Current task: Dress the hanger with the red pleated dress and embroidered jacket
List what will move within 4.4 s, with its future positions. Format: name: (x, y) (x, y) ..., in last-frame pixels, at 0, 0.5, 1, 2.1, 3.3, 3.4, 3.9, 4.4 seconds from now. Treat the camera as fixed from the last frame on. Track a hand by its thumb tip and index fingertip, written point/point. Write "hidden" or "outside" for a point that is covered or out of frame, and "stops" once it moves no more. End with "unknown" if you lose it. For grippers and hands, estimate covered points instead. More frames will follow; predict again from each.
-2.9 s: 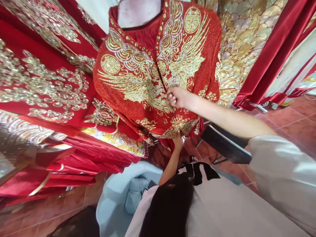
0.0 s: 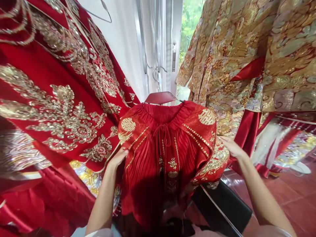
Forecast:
red jacket with gold embroidery: (213, 163) (222, 200) (229, 233) (201, 236) stops
red pleated dress: (163, 151) (159, 145) (159, 142) (165, 149) (165, 153) stops
left hand: (135, 143)/(131, 139) (127, 151)/(122, 146) (140, 151)/(131, 146) (162, 176)/(161, 174) (162, 152)/(164, 153) (162, 152)/(164, 153) stops

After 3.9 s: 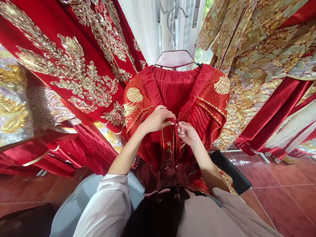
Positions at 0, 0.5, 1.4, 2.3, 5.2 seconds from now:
left hand: (172, 123)/(175, 124) (174, 122)/(176, 123) (167, 120)/(172, 121) (124, 72)/(124, 80) (134, 63)/(130, 63)
right hand: (178, 125)/(180, 128) (177, 128)/(177, 130) (177, 141)/(177, 145) (214, 76)/(215, 80) (225, 78)/(226, 81)

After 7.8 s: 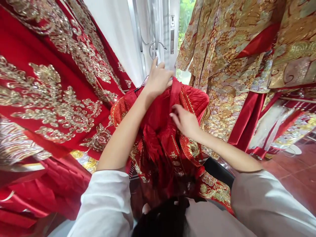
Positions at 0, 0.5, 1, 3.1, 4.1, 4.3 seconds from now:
red pleated dress: (163, 135) (162, 133) (172, 134) (170, 131) (166, 134) (167, 133)
left hand: (171, 78)/(174, 84) (173, 80)/(177, 83) (147, 81)/(150, 64) (135, 116)/(133, 122) (140, 93)/(139, 93) (139, 81)/(129, 92)
right hand: (173, 113)/(172, 108) (197, 98)/(199, 100) (189, 89)/(189, 91) (172, 89)/(168, 89) (180, 86)/(181, 92) (181, 84)/(185, 91)

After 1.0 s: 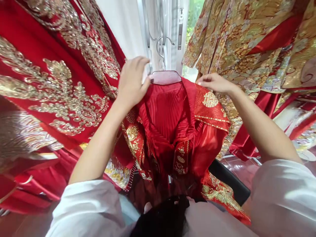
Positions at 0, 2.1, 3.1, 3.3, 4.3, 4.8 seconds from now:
red pleated dress: (175, 132) (173, 129) (170, 131) stops
left hand: (153, 78)/(156, 60) (140, 113)/(137, 118) (145, 90)/(144, 89) (145, 77)/(134, 89) (141, 89)/(134, 96) (143, 78)/(143, 94)
right hand: (195, 87)/(195, 88) (177, 86)/(174, 86) (186, 83)/(187, 89) (187, 81)/(191, 89) (191, 93)/(188, 89) (189, 91)/(188, 86)

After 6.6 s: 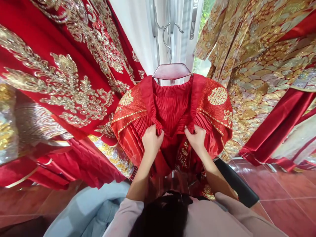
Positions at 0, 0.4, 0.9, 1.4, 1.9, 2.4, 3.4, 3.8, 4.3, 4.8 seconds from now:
red pleated dress: (172, 125) (173, 125) (174, 120) (177, 116) (178, 114) (178, 114) (175, 118) (175, 121) stops
left hand: (161, 131)/(159, 133) (170, 136)/(167, 135) (177, 147)/(174, 145) (170, 157)/(171, 160) (173, 162)/(173, 164) (171, 165)/(173, 168) (170, 147)/(172, 150) (173, 150)/(175, 153) (168, 151)/(170, 150) (166, 149)/(169, 150)
right hand: (184, 129)/(190, 138) (172, 135)/(178, 137) (180, 138)/(187, 144) (175, 157)/(181, 164) (174, 162)/(176, 163) (172, 163)/(172, 168) (170, 142)/(171, 147) (172, 138)/(171, 145) (172, 153)/(173, 159) (173, 141)/(173, 147)

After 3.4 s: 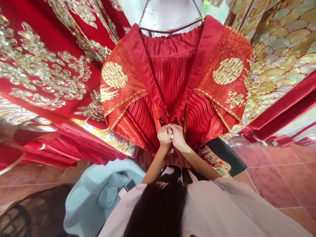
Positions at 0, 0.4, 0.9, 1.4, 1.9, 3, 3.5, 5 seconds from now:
red pleated dress: (174, 95) (174, 99) (175, 99) (175, 99) (175, 98) (174, 99) (173, 101) (174, 104)
left hand: (169, 128)/(170, 131) (172, 131)/(174, 133) (167, 132)/(169, 130) (164, 130)/(167, 131) (167, 135)/(169, 134) (144, 125)/(134, 123) (162, 126)/(166, 126) (168, 98)/(166, 97)
right hand: (168, 123)/(170, 128) (171, 118)/(170, 126) (170, 134)/(171, 140) (172, 122)/(172, 128) (166, 132)/(166, 133) (165, 134)/(167, 139) (168, 133)/(167, 134) (184, 89)/(178, 91)

